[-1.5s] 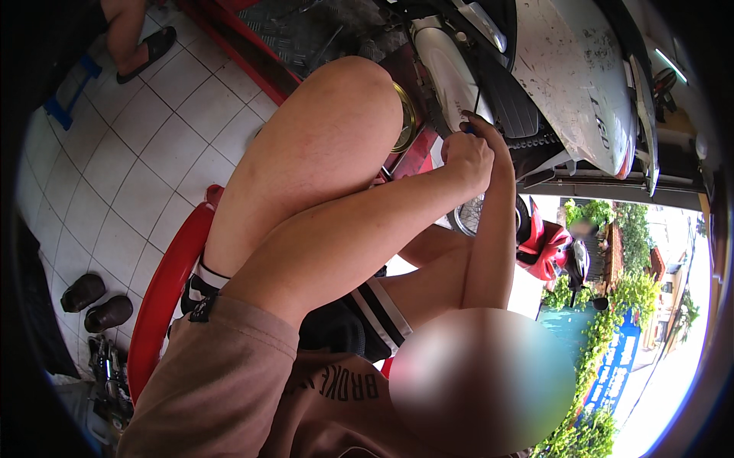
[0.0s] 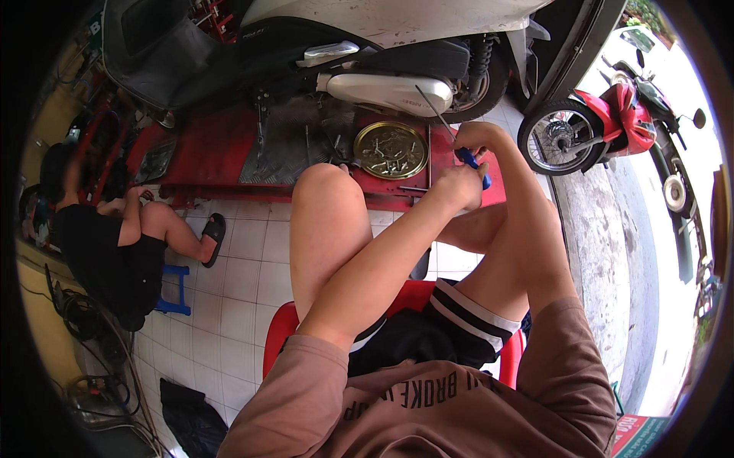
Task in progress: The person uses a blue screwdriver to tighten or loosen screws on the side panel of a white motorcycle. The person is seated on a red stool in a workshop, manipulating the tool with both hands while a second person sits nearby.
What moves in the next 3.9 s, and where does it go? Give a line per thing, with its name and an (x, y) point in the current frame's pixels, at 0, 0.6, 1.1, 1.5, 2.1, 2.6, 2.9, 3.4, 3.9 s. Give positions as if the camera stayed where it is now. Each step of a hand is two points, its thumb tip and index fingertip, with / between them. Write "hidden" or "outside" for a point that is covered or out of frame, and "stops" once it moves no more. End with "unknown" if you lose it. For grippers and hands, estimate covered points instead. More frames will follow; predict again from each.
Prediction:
blue-handled screwdriver: (461, 150) (472, 145) (429, 185) (429, 172) (427, 169) (420, 174) stops
left hand: (470, 196)/(478, 165) (415, 181)/(414, 159) (369, 146)/(369, 132) (373, 181)/(373, 178) (388, 170)/(385, 167) (386, 174)/(384, 171) (376, 154)/(378, 155) (369, 139)/(373, 140) (370, 136)/(372, 138)
right hand: (452, 149)/(460, 154) (462, 150)/(466, 153) (425, 178)/(422, 181) (429, 160)/(426, 164) (426, 154)/(423, 160) (414, 173)/(418, 180) (414, 178)/(414, 181) (417, 180)/(412, 178) (423, 182)/(420, 175)

